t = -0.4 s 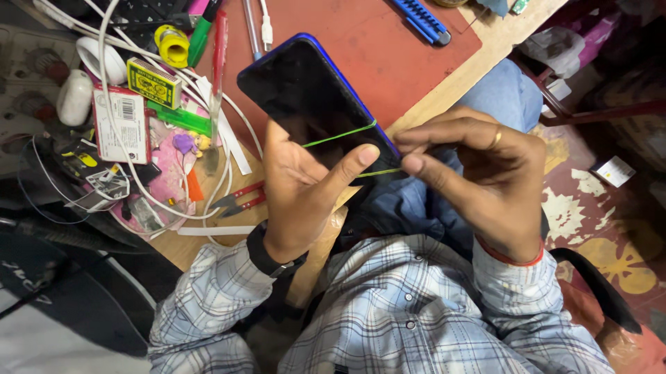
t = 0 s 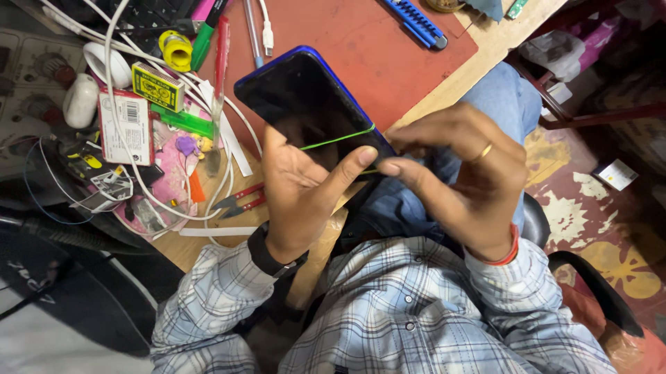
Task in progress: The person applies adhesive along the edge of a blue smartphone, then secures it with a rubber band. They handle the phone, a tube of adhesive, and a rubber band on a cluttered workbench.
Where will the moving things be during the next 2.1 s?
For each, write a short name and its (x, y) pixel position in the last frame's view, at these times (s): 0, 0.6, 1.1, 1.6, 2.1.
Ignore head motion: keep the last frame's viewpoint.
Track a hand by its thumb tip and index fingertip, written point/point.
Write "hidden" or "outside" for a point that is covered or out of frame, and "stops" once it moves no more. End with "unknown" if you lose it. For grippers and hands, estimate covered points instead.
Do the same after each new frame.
blue smartphone with rubber bands: (312, 116) (325, 121) (316, 111) (308, 99) (305, 99)
left hand: (366, 156)/(326, 104) (365, 160)/(327, 96) (351, 136)/(318, 87) (349, 120)/(309, 71) (345, 118)/(304, 73)
right hand: (391, 164)/(405, 139) (420, 121)/(426, 100) (375, 123)/(371, 115) (374, 110)/(373, 100) (368, 106)/(367, 96)

